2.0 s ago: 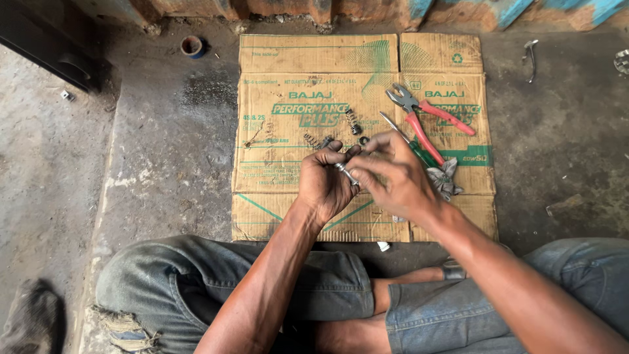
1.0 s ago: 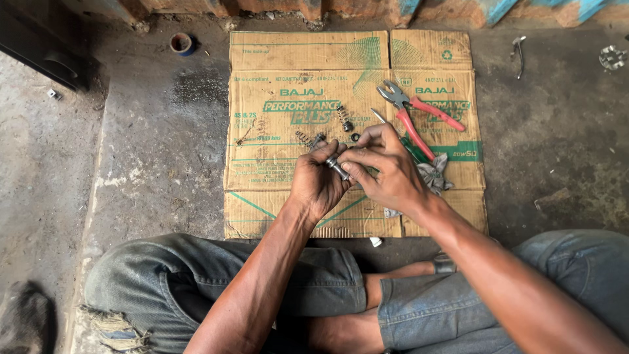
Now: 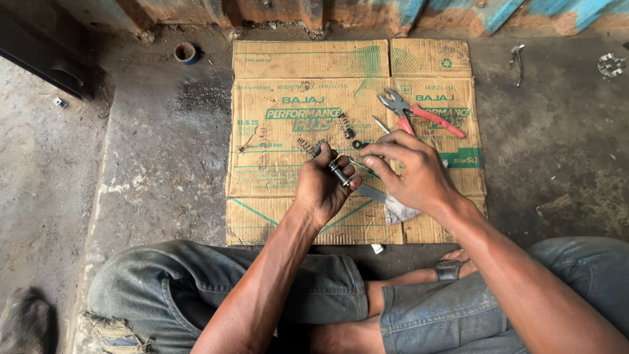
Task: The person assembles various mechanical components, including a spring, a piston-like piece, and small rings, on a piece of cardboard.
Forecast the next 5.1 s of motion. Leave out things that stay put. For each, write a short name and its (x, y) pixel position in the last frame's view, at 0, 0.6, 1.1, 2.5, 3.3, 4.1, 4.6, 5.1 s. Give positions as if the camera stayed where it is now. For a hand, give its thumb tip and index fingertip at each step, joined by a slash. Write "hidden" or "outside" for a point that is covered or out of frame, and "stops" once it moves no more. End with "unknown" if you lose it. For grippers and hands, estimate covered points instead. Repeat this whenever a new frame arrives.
small metal piston: (340, 174) (338, 173) (348, 165) (355, 171) (367, 169) (366, 167) (348, 169) (350, 168)
left hand: (324, 142)/(332, 155) (339, 156)/(338, 151) (336, 149)/(353, 155) (340, 149)/(352, 184) (349, 162)/(349, 174) (348, 157)/(348, 170) (345, 165)/(344, 159) (342, 155)/(349, 181)
right hand: (368, 161)/(364, 150) (346, 193)/(336, 181) (354, 175)/(346, 158) (351, 179)/(358, 166) (363, 177)/(371, 171) (364, 173)/(370, 165) (379, 167)/(367, 173) (362, 171)/(361, 166)

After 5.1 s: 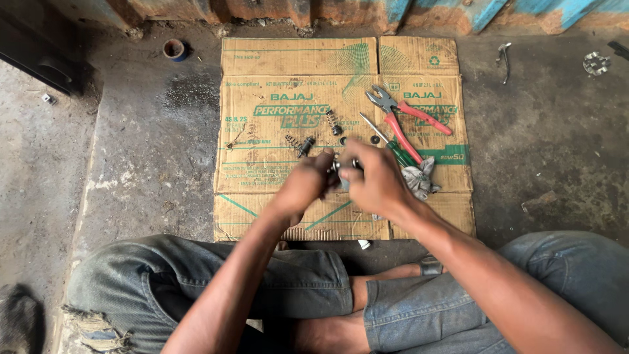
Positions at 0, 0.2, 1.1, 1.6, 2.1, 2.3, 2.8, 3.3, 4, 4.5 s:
small metal piston: (337, 165) (349, 161) (352, 152) (352, 156) (350, 151) (340, 157) (340, 157) (343, 154) (340, 144) (343, 144)
dark strip of sandpaper: hidden hidden hidden hidden hidden hidden hidden hidden (366, 151) (360, 125)
left hand: (329, 152)/(336, 178) (335, 154)/(335, 165) (343, 149)/(338, 159) (345, 161)/(335, 161) (342, 155)/(332, 153) (336, 149)/(341, 162) (333, 142)/(336, 166) (340, 150)/(333, 153) (331, 152)/(334, 138) (334, 154)/(334, 140)
right hand: (348, 167)/(347, 163) (347, 165)/(353, 157) (354, 160)/(360, 152) (354, 161)/(360, 154) (354, 154)/(356, 147) (366, 161)/(356, 159) (361, 156)/(353, 155) (351, 156)/(348, 152) (368, 154)/(360, 129) (361, 143)/(361, 114)

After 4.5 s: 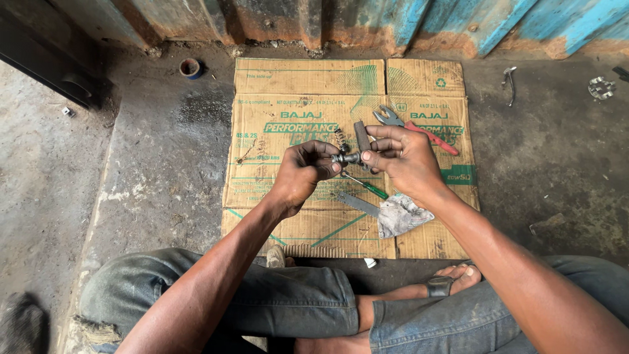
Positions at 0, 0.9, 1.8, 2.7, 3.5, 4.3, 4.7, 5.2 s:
small metal piston: (346, 158) (349, 174) (352, 180) (347, 178) (354, 171) (355, 171) (354, 173) (350, 166)
dark strip of sandpaper: (363, 141) (335, 158) (346, 172) (341, 175) (360, 165) (356, 160) (348, 172) (360, 155)
left hand: (337, 169)/(337, 155) (354, 191)/(332, 143) (358, 198)/(340, 146) (357, 192)/(338, 147) (358, 185)/(344, 148) (358, 183)/(343, 152) (355, 180)/(337, 155) (359, 182)/(334, 153)
right hand: (364, 158)/(365, 130) (350, 173)/(344, 161) (348, 180)/(346, 168) (349, 175)/(345, 167) (371, 161)/(358, 155) (374, 154)/(357, 149) (367, 161)/(350, 156) (370, 148)/(361, 145)

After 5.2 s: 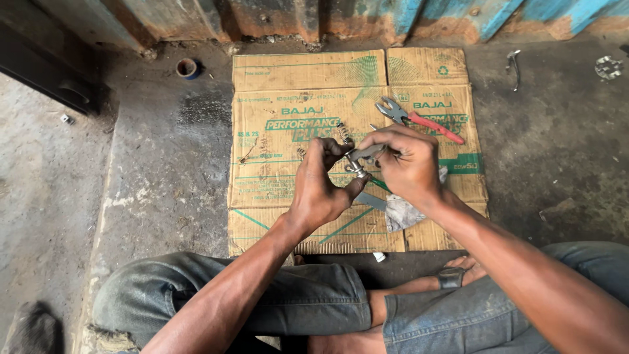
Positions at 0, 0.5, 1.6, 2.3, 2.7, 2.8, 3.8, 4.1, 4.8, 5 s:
dark strip of sandpaper: (365, 152) (369, 137) (344, 175) (372, 140) (348, 155) (348, 155) hidden hidden (347, 168) (347, 168)
left hand: (364, 180)/(338, 152) (360, 178)/(335, 124) (361, 181)/(339, 132) (365, 182)/(343, 132) (365, 178)/(342, 143) (364, 176)/(342, 144) (359, 172)/(334, 141) (352, 173)/(338, 139) (352, 177)/(342, 149) (355, 175)/(343, 145)
right hand: (374, 145)/(364, 143) (375, 146)/(366, 136) (367, 166)/(352, 165) (380, 148)/(369, 130) (371, 159)/(348, 148) (372, 159)/(347, 148) (350, 164)/(351, 158) (349, 176)/(349, 170) (348, 189)/(344, 178) (346, 187)/(343, 177)

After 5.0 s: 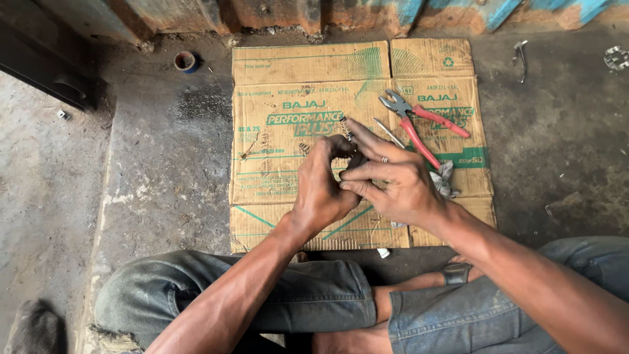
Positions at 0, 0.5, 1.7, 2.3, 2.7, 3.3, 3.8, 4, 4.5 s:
left hand: (358, 174)/(345, 143) (366, 183)/(347, 149) (360, 181)/(347, 158) (362, 179)/(346, 161) (363, 179)/(346, 170) (357, 177)/(344, 161) (362, 180)/(339, 160) (361, 181)/(340, 159) (363, 176)/(341, 144)
right hand: (349, 187)/(346, 177) (363, 164)/(362, 165) (356, 175)/(360, 174) (359, 163)/(367, 160) (365, 167)/(366, 164) (361, 185)/(358, 181) (362, 167)/(360, 162) (355, 178)/(355, 173) (363, 162)/(360, 153)

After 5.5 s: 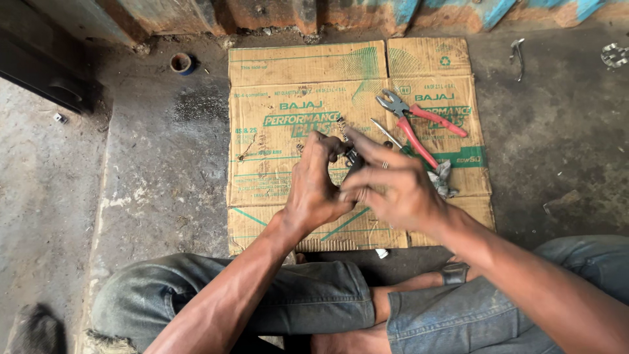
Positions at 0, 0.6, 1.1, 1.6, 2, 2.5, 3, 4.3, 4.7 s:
small metal piston: (353, 160) (358, 158) (356, 157) (360, 149) (356, 152) (345, 156) stops
dark strip of sandpaper: (350, 173) (396, 127) hidden hidden hidden (351, 171) (350, 167) (343, 172) (354, 159)
left hand: (354, 185)/(341, 141) (360, 173)/(336, 145) (367, 170)/(338, 144) (340, 153)/(344, 149) (335, 149)/(351, 148) (330, 151)/(343, 147) (329, 150)/(344, 146) (333, 152)/(347, 149) (331, 152)/(344, 154)
right hand: (355, 195)/(350, 188) (381, 129)/(381, 121) (359, 155)/(354, 142) (362, 158)/(358, 136) (360, 166)/(351, 143) (358, 181)/(348, 173) (350, 193)/(344, 187) (348, 195)/(340, 188) (352, 176)/(346, 171)

